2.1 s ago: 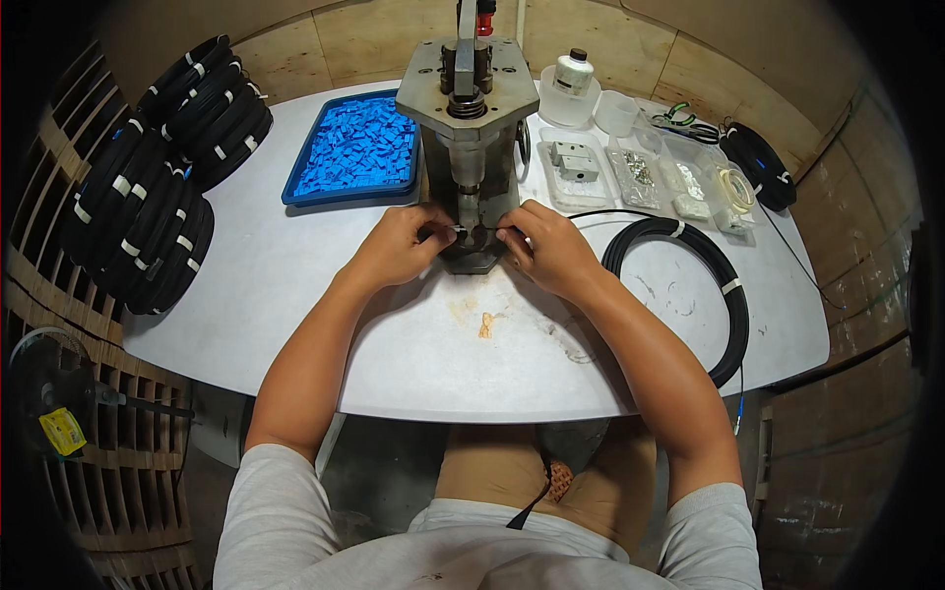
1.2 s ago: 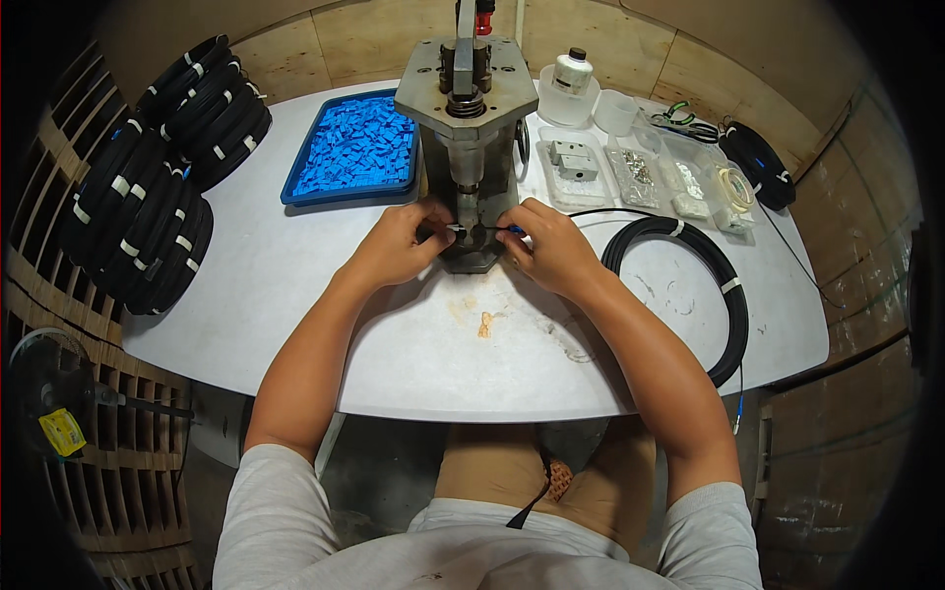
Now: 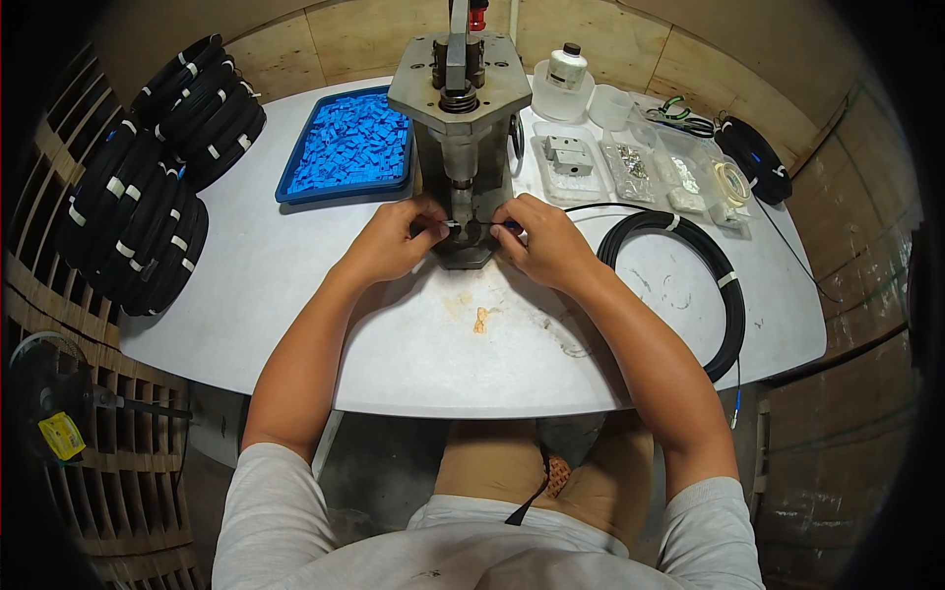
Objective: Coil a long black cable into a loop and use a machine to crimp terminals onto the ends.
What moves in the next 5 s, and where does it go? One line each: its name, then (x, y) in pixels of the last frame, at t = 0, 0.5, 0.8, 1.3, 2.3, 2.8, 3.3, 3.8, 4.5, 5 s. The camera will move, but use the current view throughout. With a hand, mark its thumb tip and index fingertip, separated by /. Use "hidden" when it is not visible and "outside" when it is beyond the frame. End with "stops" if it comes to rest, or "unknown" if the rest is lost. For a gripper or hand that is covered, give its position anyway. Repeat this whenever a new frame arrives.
right hand: (497, 233)/(503, 223) (495, 239)/(504, 225) (501, 234)/(504, 221) (508, 231)/(507, 217) (509, 235)/(499, 219) (514, 235)/(510, 218) (519, 233)/(512, 220) (524, 232)/(520, 220) (499, 235)/(504, 225) (501, 235)/(506, 228)

